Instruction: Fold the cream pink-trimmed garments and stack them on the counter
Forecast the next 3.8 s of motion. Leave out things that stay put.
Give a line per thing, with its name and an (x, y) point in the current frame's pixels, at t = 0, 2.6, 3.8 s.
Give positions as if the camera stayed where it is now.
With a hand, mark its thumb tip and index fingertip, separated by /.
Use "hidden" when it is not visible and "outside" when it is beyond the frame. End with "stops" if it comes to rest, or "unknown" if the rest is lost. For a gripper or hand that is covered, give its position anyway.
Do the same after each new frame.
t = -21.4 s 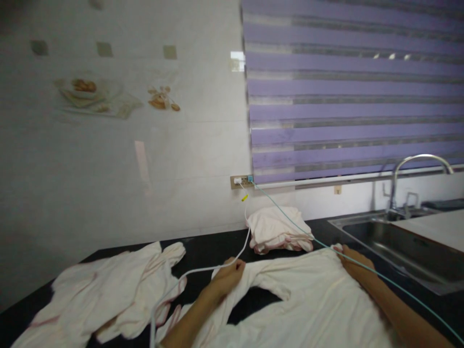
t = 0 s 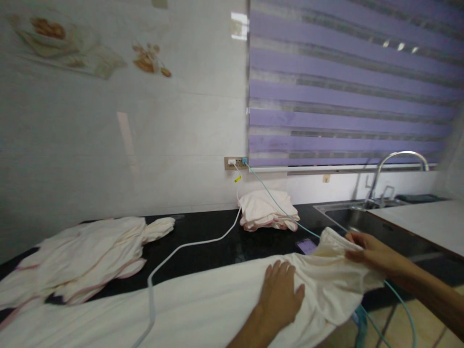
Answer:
cream pink-trimmed garment: (232, 302) (194, 306) (192, 308)
left hand: (304, 288)/(297, 273) (252, 295)/(255, 288) (243, 301)/(241, 276)

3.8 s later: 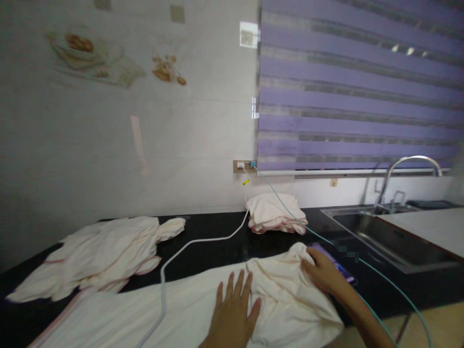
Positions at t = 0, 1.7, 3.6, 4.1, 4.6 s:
cream pink-trimmed garment: (207, 304) (222, 305) (219, 309) (250, 312) (254, 308)
left hand: (256, 301)/(252, 276) (238, 248)/(236, 264) unknown
right hand: (304, 261)/(298, 258) (229, 315)/(226, 292) (231, 322)/(224, 295) (253, 277)/(244, 269) (279, 255)/(276, 264)

